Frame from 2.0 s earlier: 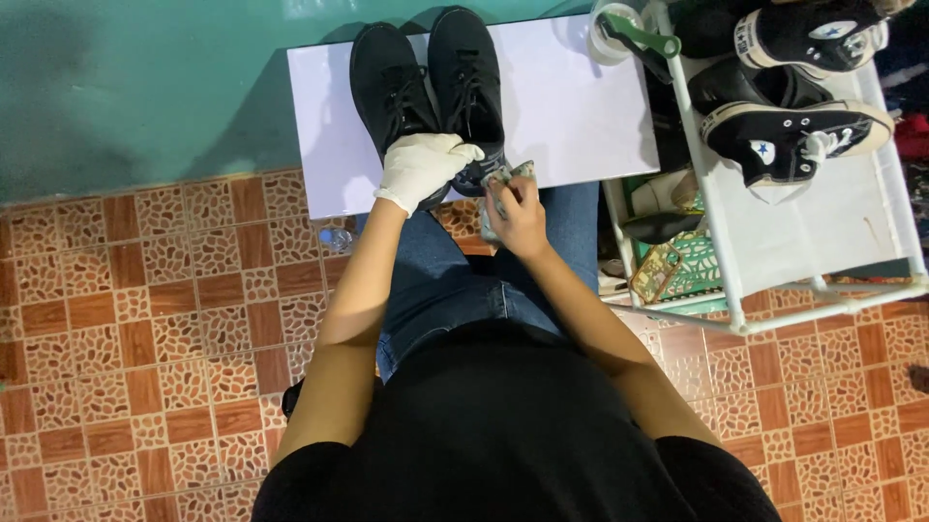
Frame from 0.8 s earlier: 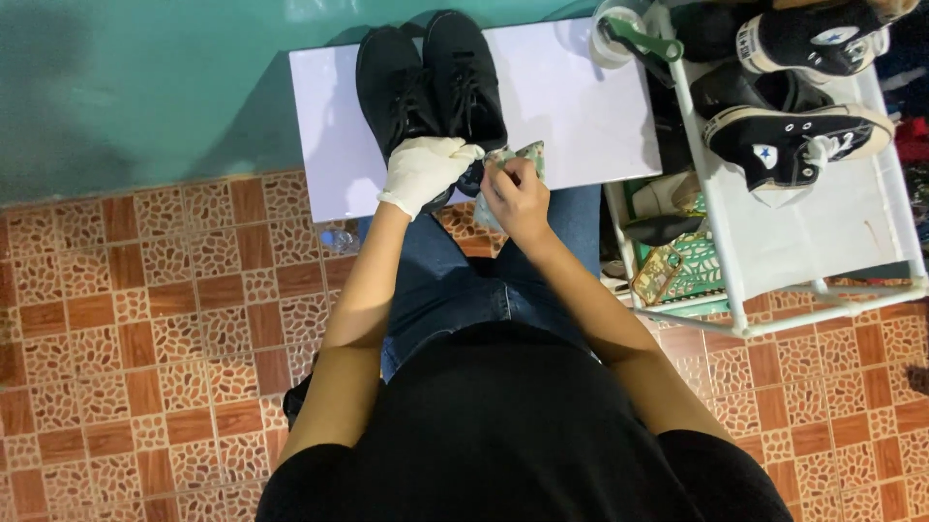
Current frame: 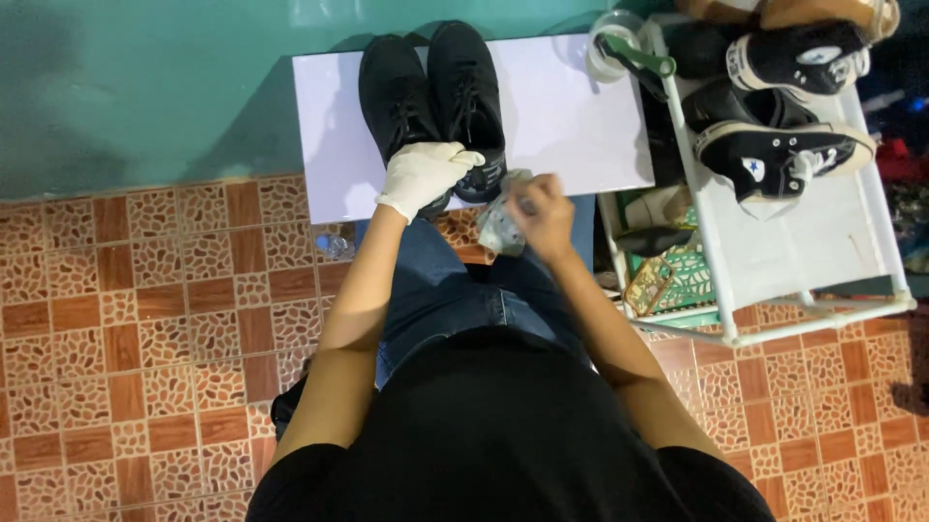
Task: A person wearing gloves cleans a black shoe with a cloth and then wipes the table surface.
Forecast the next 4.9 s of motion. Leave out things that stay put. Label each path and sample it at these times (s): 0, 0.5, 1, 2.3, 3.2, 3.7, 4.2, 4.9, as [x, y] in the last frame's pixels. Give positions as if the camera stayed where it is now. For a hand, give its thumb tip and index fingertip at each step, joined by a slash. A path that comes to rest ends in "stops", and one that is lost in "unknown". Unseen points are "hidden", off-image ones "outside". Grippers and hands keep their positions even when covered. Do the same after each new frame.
black sneaker: [467, 109] [469, 105] [467, 105] [466, 99] [489, 192] [493, 191] [495, 187] [479, 202]
patterned cleaning cloth: [504, 218] [521, 173] [452, 223] [555, 200] [510, 190] [538, 159] [552, 127] [529, 149]
left hand: [477, 154]/[467, 145] [477, 145]/[467, 150] [449, 129]/[462, 128] [515, 155]/[497, 170] [442, 183]/[425, 189] [447, 184]/[436, 192] [443, 174]/[433, 179] [441, 162]/[443, 169]
right hand: [512, 186]/[517, 192] [526, 174]/[535, 132] [434, 235]/[430, 232] [572, 192]/[588, 161] [493, 197]/[488, 184] [535, 165]/[525, 154] [566, 107]/[550, 112] [553, 123]/[535, 140]

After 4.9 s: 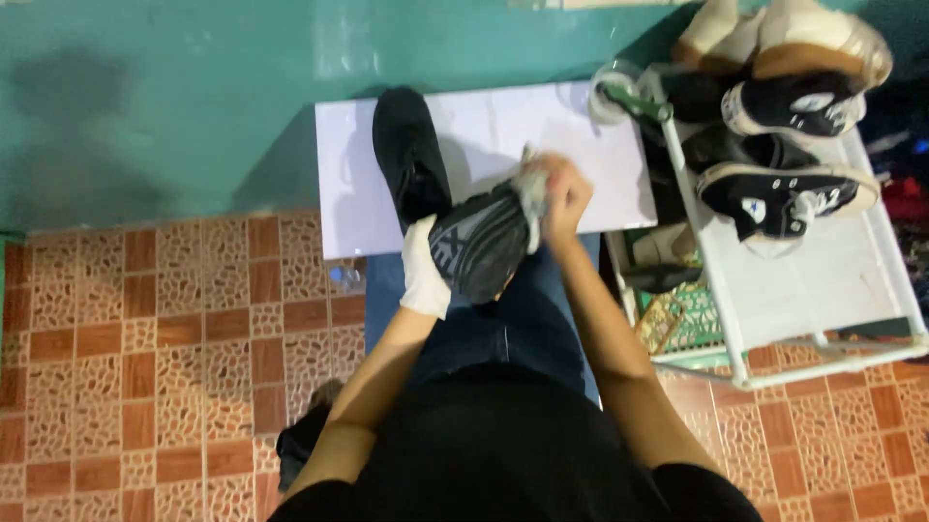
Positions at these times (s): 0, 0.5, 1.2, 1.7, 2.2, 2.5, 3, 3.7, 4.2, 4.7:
black sneaker: [485, 241] [514, 230] [513, 249] [500, 250] [505, 253] [508, 245] [516, 246] [497, 238] [486, 195] [473, 222]
patterned cleaning cloth: [531, 193] [504, 261] [508, 244] [520, 234] [529, 232] [551, 193] [569, 182] [537, 167] [473, 243] [502, 210]
left hand: [449, 203]/[451, 209] [453, 217]/[467, 225] [478, 223]/[478, 235] [461, 228]/[460, 238] [458, 233]/[452, 243] [459, 237]/[455, 244] [471, 232]/[466, 241] [451, 229]/[452, 236] [448, 241]/[455, 245] [450, 246]/[459, 250]
right hand: [554, 170]/[537, 185] [483, 303]/[470, 280] [513, 226]/[506, 219] [537, 221]/[519, 214] [549, 216]/[527, 215] [581, 183]/[558, 183] [605, 169]/[573, 177] [560, 154]/[549, 168] [464, 267]/[461, 232] [523, 215]/[499, 193]

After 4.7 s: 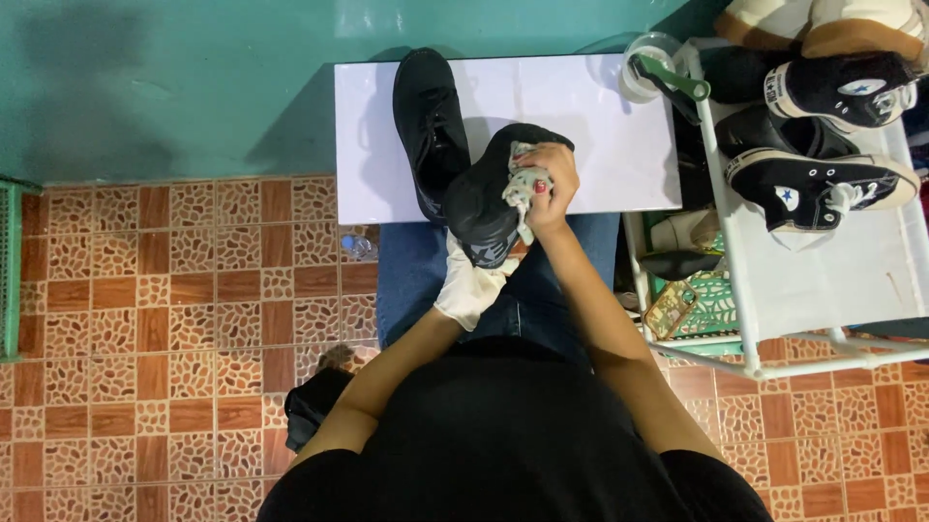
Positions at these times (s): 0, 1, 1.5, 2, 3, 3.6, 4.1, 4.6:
black sneaker: [491, 196] [495, 209] [500, 208] [505, 213] [532, 202] [549, 129] [559, 151] [559, 151]
black sneaker: [431, 132] [431, 132] [431, 132] [431, 132] [431, 132] [431, 132] [431, 132] [442, 155]
patterned cleaning cloth: [523, 184] [543, 188] [546, 184] [524, 167] [563, 167] [609, 230] [513, 287] [537, 248]
left hand: [465, 220]/[474, 224] [459, 223]/[471, 230] [456, 219]/[471, 230] [455, 214]/[471, 229] [481, 192]/[478, 210] [551, 195]/[540, 200] [472, 188]/[429, 159] [451, 191]/[438, 216]
right hand: [545, 190]/[520, 167] [567, 181]/[542, 167] [576, 163]/[550, 166] [517, 155]/[528, 152] [582, 152]/[573, 167] [664, 188]/[634, 213] [494, 251]/[476, 233] [549, 205]/[537, 207]

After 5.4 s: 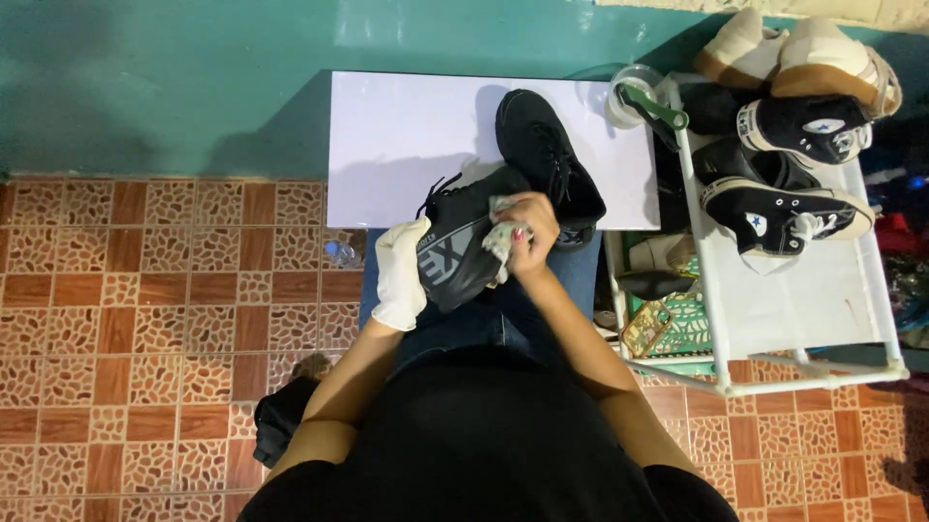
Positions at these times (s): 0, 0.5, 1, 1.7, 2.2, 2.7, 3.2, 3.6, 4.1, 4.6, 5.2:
black sneaker: [464, 239] [444, 240] [450, 243] [466, 259] [460, 255] [459, 258] [467, 257] [469, 260] [465, 246] [467, 239] [463, 255]
patterned cleaning cloth: [502, 238] [513, 213] [513, 220] [498, 218] [495, 217] [487, 234] [494, 234] [504, 228] [518, 215] [495, 237] [498, 242]
left hand: [426, 220]/[420, 230] [386, 212]/[383, 216] [397, 216]/[386, 223] [442, 241]/[436, 247] [434, 235]/[421, 238] [443, 242]/[432, 242] [457, 249]/[449, 251] [456, 247]/[444, 247] [421, 218]/[413, 220] [427, 220]/[433, 233] [419, 228]/[429, 234]
right hand: [517, 237]/[497, 224] [530, 208]/[512, 199] [529, 210]/[513, 208] [503, 191]/[507, 193] [495, 190]/[498, 192] [485, 210]/[489, 205] [491, 211]/[494, 209] [511, 199]/[511, 201] [527, 199]/[524, 195] [517, 226]/[493, 216] [516, 228]/[496, 223]

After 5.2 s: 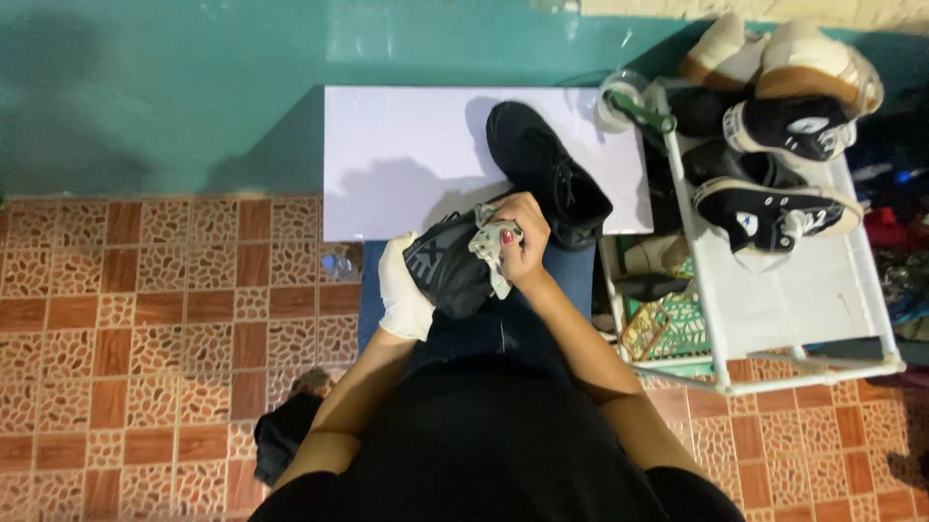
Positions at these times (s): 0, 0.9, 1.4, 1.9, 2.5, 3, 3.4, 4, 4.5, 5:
black sneaker: [459, 261] [456, 252] [461, 252] [458, 250] [458, 246] [475, 239] [475, 222] [478, 213] [477, 223] [464, 223]
patterned cleaning cloth: [492, 246] [481, 258] [500, 229] [502, 232] [508, 218] [507, 230] [517, 244] [510, 249] [514, 244] [516, 220]
left hand: [414, 236]/[424, 241] [410, 223]/[419, 231] [413, 225]/[420, 232] [413, 224]/[420, 227] [411, 219]/[418, 222] [446, 215]/[438, 223] [459, 235]/[455, 219] [447, 231]/[448, 217] [441, 226]/[450, 213] [422, 222]/[434, 223]
right hand: [509, 232]/[489, 228] [499, 251]/[481, 239] [519, 216]/[504, 213] [520, 220]/[503, 214] [535, 206]/[511, 205] [538, 210]/[514, 204] [544, 224]/[523, 221] [535, 227]/[521, 226] [539, 249]/[520, 227] [543, 221]/[515, 201]

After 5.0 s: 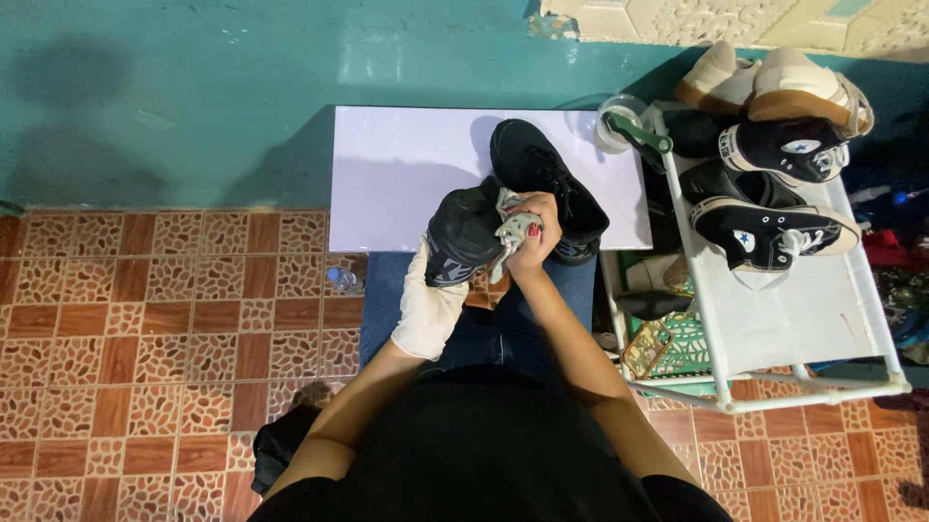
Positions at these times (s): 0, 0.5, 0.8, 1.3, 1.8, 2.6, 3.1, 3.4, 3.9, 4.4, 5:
black sneaker: [464, 235] [471, 237] [478, 234] [470, 225] [442, 226] [452, 221] [474, 220] [484, 215] [490, 219] [468, 223] [466, 218]
patterned cleaning cloth: [514, 232] [523, 239] [527, 232] [519, 212] [495, 216] [473, 240] [492, 241] [463, 270] [474, 268] [482, 265] [494, 253]
left hand: [424, 234]/[435, 234] [430, 233]/[441, 234] [435, 225]/[447, 226] [429, 228]/[434, 226] [395, 232]/[405, 242] [413, 220]/[429, 219] [439, 240]/[455, 234] [446, 237]/[462, 227] [455, 263]/[473, 247] [450, 259]/[456, 238] [451, 245]/[462, 231]
right hand: [539, 233]/[513, 214] [552, 238]/[523, 218] [557, 227]/[532, 216] [548, 209]/[523, 208] [517, 200]/[502, 195] [482, 253]/[474, 230] [473, 277]/[485, 242] [443, 305]/[449, 281] [454, 304]/[471, 277] [474, 304]/[474, 274] [508, 276]/[498, 250]

